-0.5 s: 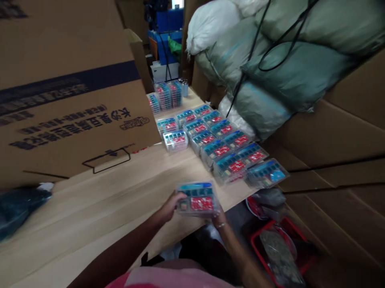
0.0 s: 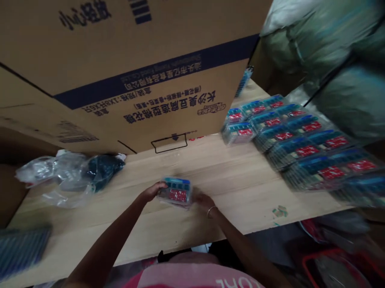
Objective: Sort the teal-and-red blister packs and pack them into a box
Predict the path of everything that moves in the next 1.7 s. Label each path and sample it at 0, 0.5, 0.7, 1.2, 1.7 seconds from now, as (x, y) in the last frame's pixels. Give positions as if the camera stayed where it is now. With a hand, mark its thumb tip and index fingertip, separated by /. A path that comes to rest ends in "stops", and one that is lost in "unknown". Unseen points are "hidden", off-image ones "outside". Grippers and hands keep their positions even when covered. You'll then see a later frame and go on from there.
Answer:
stack of teal-and-red blister packs: (176, 193) (170, 206) (173, 206) (172, 191) (172, 191)
stack of teal-and-red blister packs: (239, 133) (239, 133) (239, 133) (236, 134) (233, 149)
left hand: (167, 187)/(169, 188) (163, 195)/(171, 191) (164, 196)/(170, 185) (212, 160)/(205, 159) (233, 144)/(227, 146)

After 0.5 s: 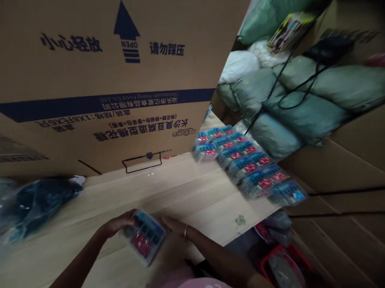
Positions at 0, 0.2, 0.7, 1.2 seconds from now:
stack of teal-and-red blister packs: (145, 237) (148, 236) (148, 217) (148, 217)
stack of teal-and-red blister packs: (205, 152) (205, 152) (205, 154) (204, 168)
left hand: (137, 225)/(145, 217) (137, 226)/(144, 210) (187, 179)/(180, 178) (203, 164)/(199, 165)

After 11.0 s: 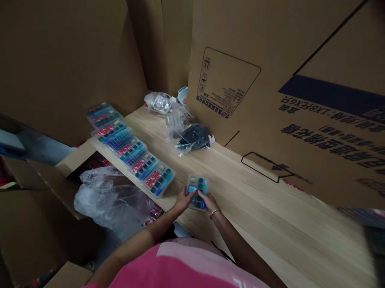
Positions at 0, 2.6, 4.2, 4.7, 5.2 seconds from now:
teal-and-red blister pack: (197, 194) (188, 193) hidden hidden hidden
left hand: (196, 191)/(192, 185) (121, 142)/(117, 135) (142, 176)/(144, 167) unknown
right hand: (198, 191)/(196, 191) (187, 166)/(189, 164) (157, 187)/(157, 176) (227, 212)/(227, 205) outside

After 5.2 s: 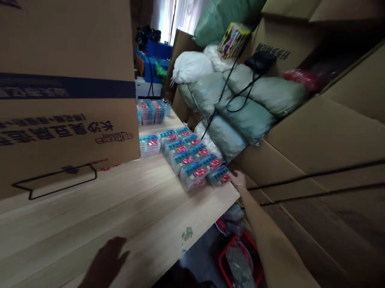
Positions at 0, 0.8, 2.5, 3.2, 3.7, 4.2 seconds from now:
stack of teal-and-red blister packs: (219, 176) (217, 200) outside outside hidden hidden
left hand: (135, 248)/(139, 239) (180, 229)/(178, 223) outside outside unknown
right hand: (227, 173)/(230, 172) (222, 194)/(221, 193) outside outside unknown

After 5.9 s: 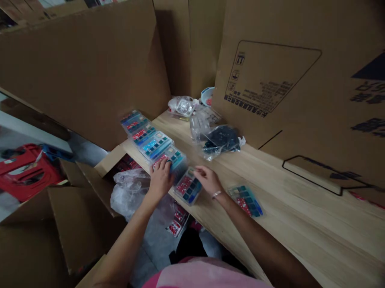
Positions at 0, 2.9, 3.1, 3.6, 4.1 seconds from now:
stack of teal-and-red blister packs: (189, 186) (183, 179) stops
teal-and-red blister pack: (245, 202) (239, 201) (241, 196) (248, 183) (248, 183)
stack of teal-and-red blister packs: hidden outside outside (260, 236) (209, 199)
left hand: (174, 175)/(174, 164) (257, 227)/(246, 204) (246, 212)/(240, 192) (237, 224)/(228, 208) (216, 217)/(212, 203)
right hand: (196, 173)/(196, 169) outside/(332, 284) outside (260, 246)/(250, 240) (231, 201)/(234, 190)

